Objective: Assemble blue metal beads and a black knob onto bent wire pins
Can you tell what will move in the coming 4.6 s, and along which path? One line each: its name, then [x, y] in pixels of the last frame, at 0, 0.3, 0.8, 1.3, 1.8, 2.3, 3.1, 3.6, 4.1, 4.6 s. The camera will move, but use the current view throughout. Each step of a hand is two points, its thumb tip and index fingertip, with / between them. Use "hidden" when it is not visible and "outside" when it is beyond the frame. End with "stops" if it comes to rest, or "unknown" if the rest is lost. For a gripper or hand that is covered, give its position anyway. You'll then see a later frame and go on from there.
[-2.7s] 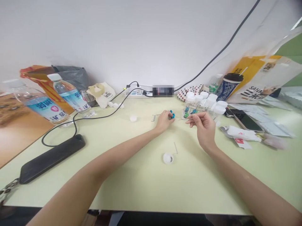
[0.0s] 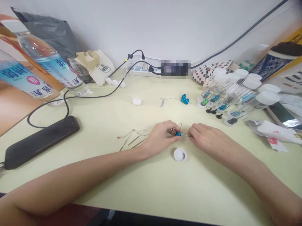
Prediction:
silver hex key: [188, 136] [184, 131] [187, 141] [186, 154] stops
right hand: [195, 136]/[195, 141] [188, 132]/[186, 131] [198, 138]/[188, 140] [194, 149]/[191, 154] [190, 154]/[188, 157] [191, 154]/[190, 157] [191, 155]/[191, 158] [191, 155]/[191, 159] [192, 151]/[192, 155] [192, 152]/[192, 156]

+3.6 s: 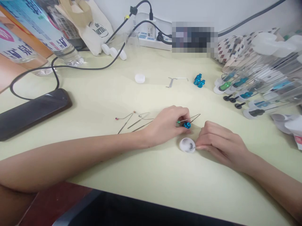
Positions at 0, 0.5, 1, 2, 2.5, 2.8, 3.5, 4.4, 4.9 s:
blue metal bead: [187, 125] [187, 125] [187, 125] [187, 121] [187, 117] [187, 118] [190, 117] [188, 114] [188, 115]
bent wire pin with green tip: [193, 118] [193, 118] [193, 118] [191, 113] [194, 100] [194, 100] [209, 110] [195, 97] [196, 97]
left hand: [188, 130]/[187, 126] [189, 130]/[187, 126] [189, 130]/[186, 126] [190, 127]/[188, 124] [195, 124]/[187, 119] [194, 124]/[188, 119] [193, 122]/[195, 113] [194, 122]/[188, 116] [194, 122]/[189, 116]
right hand: [200, 147]/[199, 151] [202, 143]/[202, 148] [201, 144]/[201, 148] [200, 145]/[198, 148] [197, 145]/[194, 146] [199, 141]/[197, 144] [202, 146]/[200, 147] [205, 150]/[196, 151] [204, 150]/[196, 152]

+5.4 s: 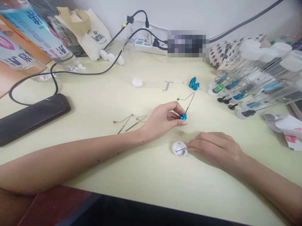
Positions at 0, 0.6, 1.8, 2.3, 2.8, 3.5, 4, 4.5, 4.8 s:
blue metal bead: [183, 117] [183, 117] [185, 121] [185, 121] [185, 122] [188, 124] [187, 124] [184, 123] [181, 117]
bent wire pin with green tip: [190, 100] [188, 99] [193, 103] [200, 108] [196, 115] [197, 103] [203, 115] [200, 119] [194, 106]
silver hex key: [183, 149] [196, 121] [194, 123] [194, 124] [193, 125] [198, 126] [194, 127] [192, 126] [193, 121]
left hand: [191, 124]/[184, 118] [191, 125]/[183, 118] [194, 131]/[185, 125] [192, 127]/[187, 125] [193, 129]/[187, 126] [198, 136]/[188, 128] [195, 133]/[189, 128] [191, 127]/[193, 127] [188, 121]/[187, 122]
right hand: [192, 149]/[191, 148] [204, 126]/[205, 128] [201, 128]/[202, 131] [199, 127]/[201, 134] [200, 128]/[202, 135] [207, 132]/[201, 135] [199, 130]/[202, 138] [200, 125]/[197, 126] [201, 129]/[201, 124]

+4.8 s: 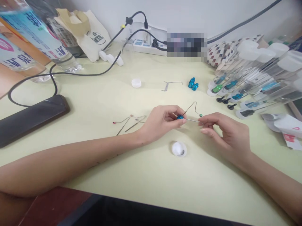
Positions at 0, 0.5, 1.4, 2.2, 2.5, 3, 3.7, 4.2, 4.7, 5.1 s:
bent wire pin with green tip: [193, 106] [193, 106] [186, 103] [182, 100] [186, 104] [184, 103] [183, 103] [184, 103] [182, 101] [183, 103]
left hand: [187, 121]/[186, 122] [189, 123]/[188, 124] [190, 122]/[187, 124] [187, 119]/[187, 120] [187, 122]/[186, 124] [186, 121]/[185, 123] [188, 122]/[186, 122] [188, 123]/[186, 122] [193, 123]/[188, 122] [190, 125]/[188, 123]
right hand: [200, 129]/[201, 124] [205, 124]/[205, 131] [206, 127]/[198, 126] [200, 129]/[194, 122] [209, 128]/[195, 126] [207, 125]/[199, 121] [198, 126]/[194, 122] [205, 127]/[193, 120] [206, 126]/[196, 121] [204, 129]/[192, 124]

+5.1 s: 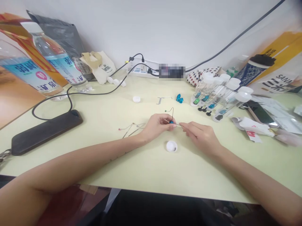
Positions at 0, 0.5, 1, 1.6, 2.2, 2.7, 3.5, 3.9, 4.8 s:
bent wire pin with green tip: [172, 112] [170, 111] [172, 113] [171, 112] [171, 113] [176, 116] [174, 113] [176, 111] [172, 105]
right hand: [188, 129]/[180, 127] [186, 131]/[181, 125] [186, 127]/[181, 128] [189, 126]/[183, 127] [184, 127]/[180, 128] [186, 125]/[180, 126] [191, 128]/[184, 127] [189, 128]/[184, 130] [187, 128]/[186, 128]

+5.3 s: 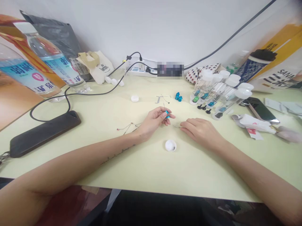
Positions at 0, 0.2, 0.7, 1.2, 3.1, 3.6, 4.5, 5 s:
bent wire pin with green tip: [164, 102] [164, 101] [165, 100] [168, 106] [164, 112] stops
black knob: [200, 107] [200, 107] [198, 108] [196, 114] [196, 114] [196, 114] [191, 117] [192, 115]
left hand: [169, 113]/[171, 113] [168, 112]/[170, 114] [166, 112]/[163, 108] [168, 111]/[172, 112] [176, 119]/[173, 115] [175, 121]/[173, 115] [171, 113]/[173, 113] [175, 121]/[174, 117]
right hand: [182, 128]/[183, 129] [189, 120]/[188, 117] [197, 113]/[197, 103] [197, 116]/[198, 116] unknown

